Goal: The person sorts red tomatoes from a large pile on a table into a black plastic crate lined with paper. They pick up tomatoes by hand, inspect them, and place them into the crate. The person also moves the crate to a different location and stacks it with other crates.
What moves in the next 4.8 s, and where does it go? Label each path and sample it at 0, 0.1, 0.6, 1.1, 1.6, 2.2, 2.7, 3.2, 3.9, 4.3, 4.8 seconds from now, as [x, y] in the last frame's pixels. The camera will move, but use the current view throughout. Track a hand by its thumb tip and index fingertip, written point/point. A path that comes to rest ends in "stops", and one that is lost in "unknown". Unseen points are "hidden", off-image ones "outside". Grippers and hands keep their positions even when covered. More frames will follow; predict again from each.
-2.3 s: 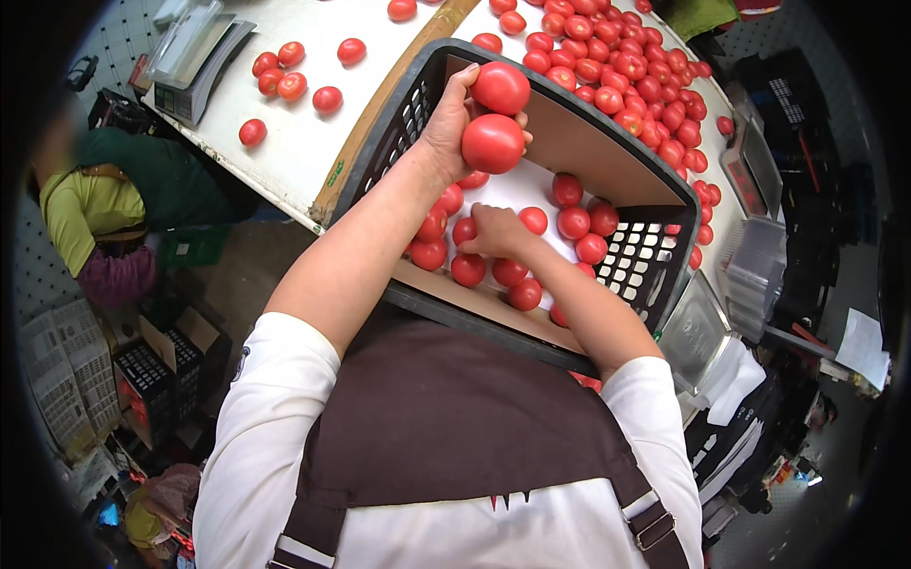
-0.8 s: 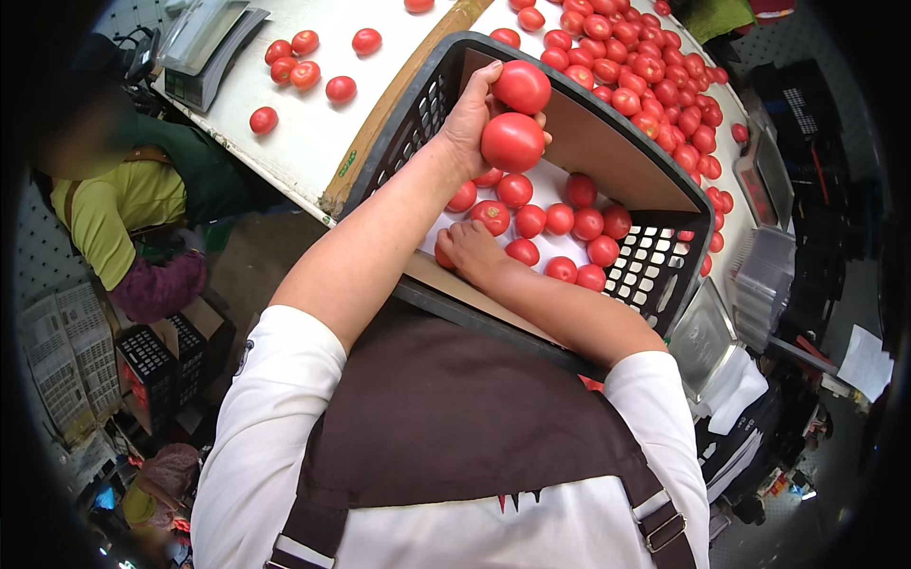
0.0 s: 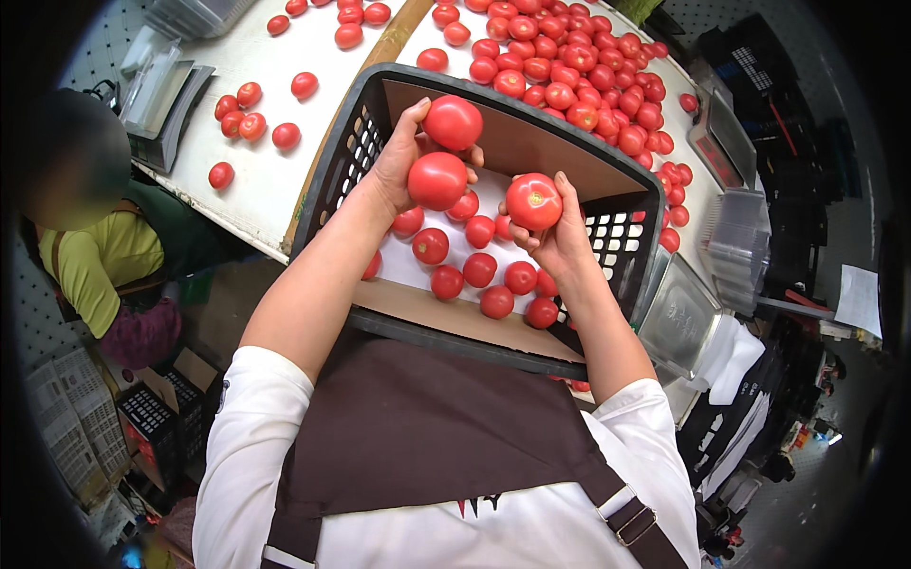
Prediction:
pair of red tomatoes: [446, 152] [450, 159] [445, 149] [468, 173] [364, 103] [258, 208] [257, 195] [238, 138] stops
red tomato: [534, 202] [534, 201] [492, 174] [510, 185] [428, 87] [280, 196] [281, 191] [284, 137] stops
brown cardboard sheet: [455, 319] [455, 319] [455, 319] [455, 319] [455, 319] [455, 319] [455, 319] [455, 319] [438, 307] hidden hidden
white paper sheet: [463, 245] [463, 245] [463, 245] [463, 245] [463, 245] [463, 245] [463, 245] [463, 245] [454, 242] [458, 218] [442, 256]
left hand: [427, 96]/[473, 134] [432, 102]/[480, 142] [405, 96]/[474, 130] [436, 109]/[493, 145] [285, 75]/[411, 61] [223, 206]/[270, 189] [226, 192]/[260, 182] [261, 203]/[290, 202] [338, 220]/[357, 219] [335, 235]/[355, 236] [292, 242]/[321, 234]
right hand: [562, 171]/[517, 181] [562, 172]/[518, 182] [519, 196]/[514, 163] [508, 205]/[527, 161] [549, 187]/[547, 168] [539, 192]/[532, 181] [528, 196]/[522, 185] [569, 245]/[558, 232] [512, 358]/[514, 346] [543, 335]/[560, 319] [587, 239]/[636, 251]

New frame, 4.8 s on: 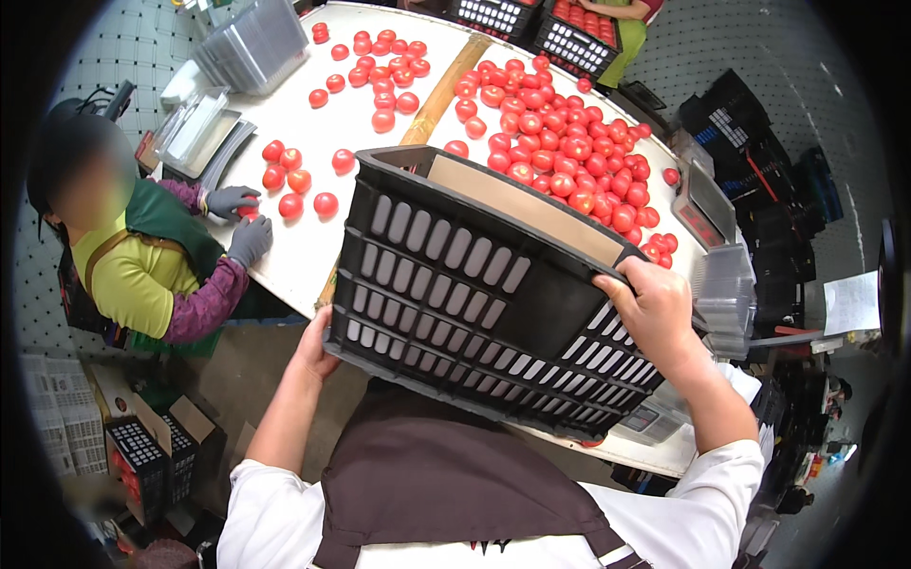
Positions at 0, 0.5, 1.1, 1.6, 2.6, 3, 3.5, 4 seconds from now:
black plastic crate: [498, 296] [524, 300] [531, 202] [542, 198] [465, 373] [422, 406] [411, 407] [412, 395]
white paper sheet: [477, 313] [502, 305] [570, 186] [567, 222] hidden hidden hidden [419, 396]
left hand: [331, 301]/[358, 297] [418, 274]/[454, 269] [397, 196]/[420, 216] [417, 142]/[441, 165] [306, 405]/[335, 395] [278, 440]/[300, 427] [280, 468]/[292, 454] [297, 455]/[301, 444]
right hand: [595, 284]/[631, 289] [653, 244]/[692, 254] [663, 185]/[653, 207] [670, 185]/[653, 204] [565, 449]/[617, 435] [470, 506]/[503, 503] [525, 515]/[518, 492] [581, 208]/[574, 218]

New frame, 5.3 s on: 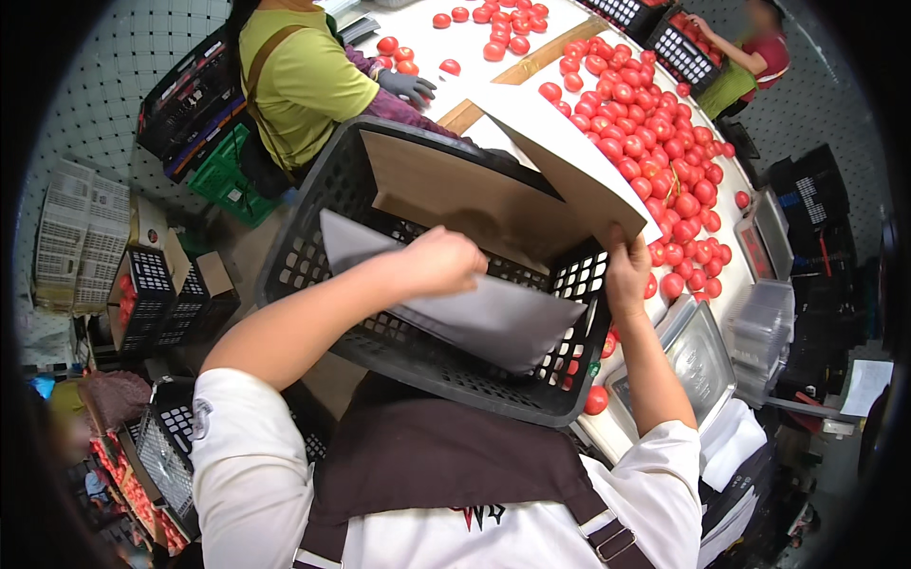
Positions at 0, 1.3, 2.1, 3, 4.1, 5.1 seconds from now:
black plastic crate: [441, 270] [461, 284] [463, 296] [458, 298] [455, 296] [462, 278]
brown cardboard sheet: [567, 159] [424, 363] [427, 374] [426, 373] [426, 374] [460, 370]
white paper sheet: [453, 296] [468, 292] [469, 313] [465, 314] [471, 305] [481, 286]
large red tomato: [579, 372] [579, 372] [619, 340] [440, 249] [393, 259] [399, 253]
red tomato: [595, 400] [595, 400] hidden [591, 398] [388, 319] [386, 276]
red tomato: hidden [599, 343] hidden [599, 341] [598, 331] [620, 329]
left hand: [464, 285]/[462, 275] [351, 369]/[368, 364] [344, 387]/[367, 383] [339, 388]/[365, 383] [345, 390]/[366, 386] [384, 408]/[402, 397]
right hand: [611, 231]/[612, 213] [600, 342]/[616, 337] [604, 353]/[624, 308] [576, 394]/[602, 385] [590, 321]/[602, 318] [678, 188]/[673, 188]

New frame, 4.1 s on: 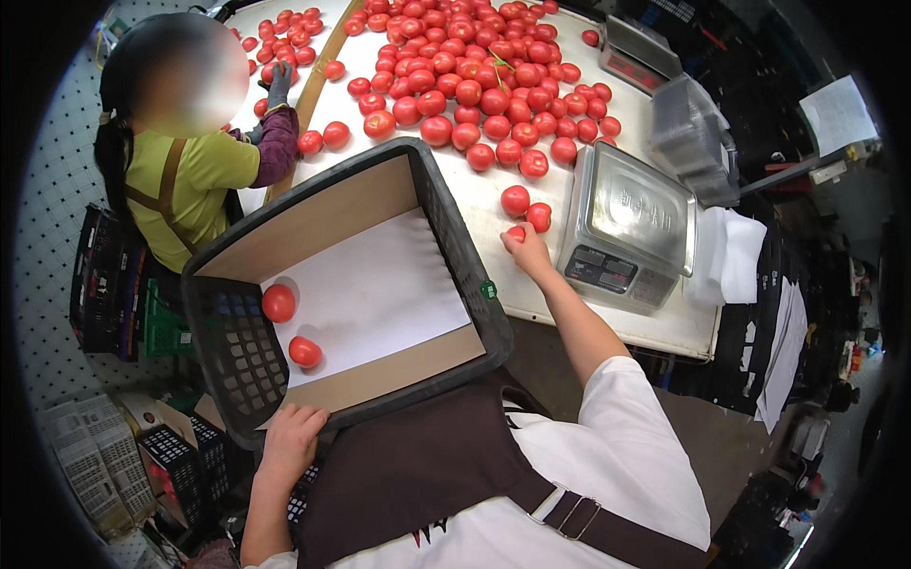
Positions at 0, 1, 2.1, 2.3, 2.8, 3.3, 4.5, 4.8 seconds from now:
black plastic crate: [346, 296] [345, 278] [348, 273] [346, 270] [343, 266] [344, 271] [343, 258] [343, 260]
brown cardboard sheet: [384, 376] [403, 346] [405, 338] [405, 333] [406, 318] [413, 321] [413, 308] [414, 305]
white paper sheet: [364, 294] [366, 273] [367, 267] [365, 265] [359, 256] [359, 257] [361, 249] [361, 249]
red tomato: [305, 351] [281, 321] [284, 320] [284, 318] [286, 320] [291, 321] stops
red tomato: [517, 236] [530, 221] stops
green plastic string: [500, 65] [506, 52] [328, 313] [329, 310] [328, 305] [332, 306] stops
red tomato: hidden [493, 105] [482, 112] [482, 123] [405, 150] hidden hidden hidden
red tomato: [379, 125] [379, 125] [379, 125] [379, 125] [375, 113] [371, 103] [401, 105] [399, 111]
left hand: [312, 431]/[325, 416] [345, 426]/[352, 408] [356, 421]/[362, 402] [359, 419]/[365, 400] [373, 412]/[376, 391] [380, 416]/[381, 392] [385, 403]/[386, 379] [386, 405]/[387, 380]
right hand: [504, 233]/[516, 223] [506, 65]/[504, 69] [479, 112]/[485, 102] [486, 105]/[473, 122] [397, 157]/[391, 151] [366, 118]/[373, 102] [402, 99]/[397, 91] [396, 103]/[393, 98]

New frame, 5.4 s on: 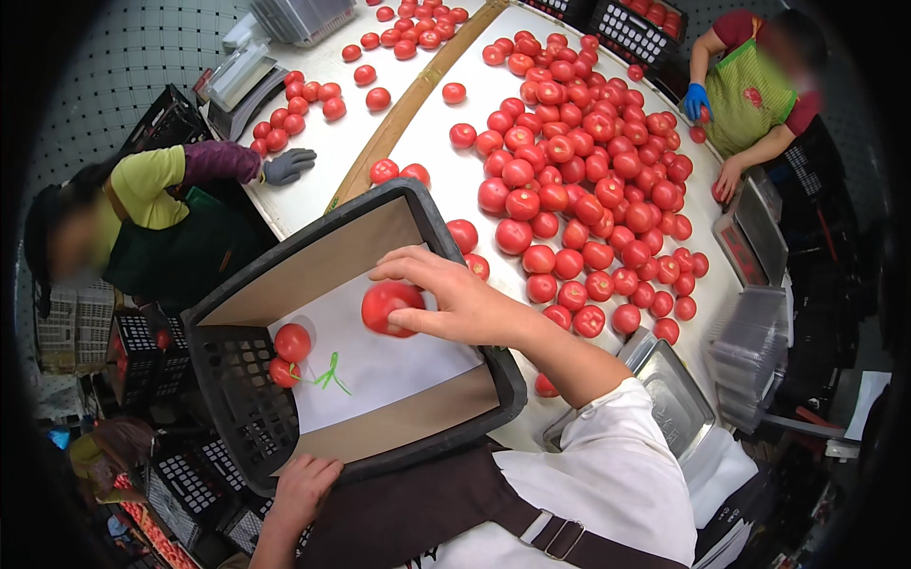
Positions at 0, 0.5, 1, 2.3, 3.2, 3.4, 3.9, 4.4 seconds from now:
red tomato: [391, 307] [420, 356] [411, 262] [416, 275] stops
red tomato: [554, 198] [555, 196] [551, 240] [565, 236] hidden hidden hidden hidden
red tomato: hidden hidden hidden [636, 254] [623, 246] [616, 267] [602, 274] [590, 260]
right hand: [405, 294]/[391, 255] [551, 206]/[551, 178] [544, 249]/[549, 229] [581, 232]/[562, 226] [617, 262]/[632, 237] [614, 255]/[620, 251] [622, 257]/[594, 264] [616, 251]/[580, 253]

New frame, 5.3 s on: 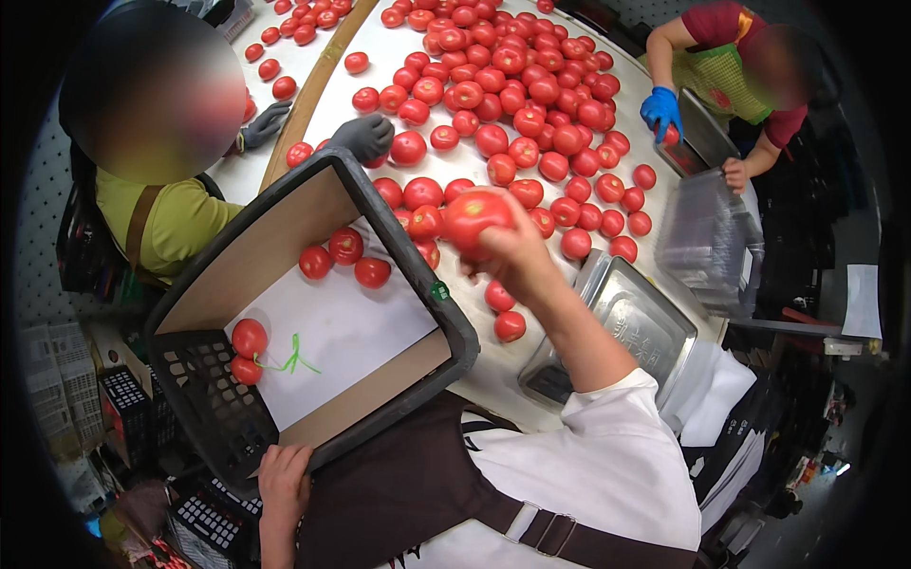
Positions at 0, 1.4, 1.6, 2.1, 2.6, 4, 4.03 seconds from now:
green plastic string: [293, 357] [295, 349] [312, 343] stops
red tomato: [480, 223] [300, 363] [285, 420] [278, 378] [286, 342] [300, 295] [301, 293]
red tomato: [578, 188] [568, 190] [560, 175] hidden hidden hidden hidden
red tomato: [531, 257] [531, 257] [531, 257] [526, 268] [526, 271] [502, 247] [501, 247]
right hand: [477, 232]/[463, 201] [560, 181]/[571, 180] [557, 170]/[568, 164] [534, 276]/[534, 252] [522, 269]/[541, 257] [521, 214]/[495, 238] [520, 216]/[495, 237]

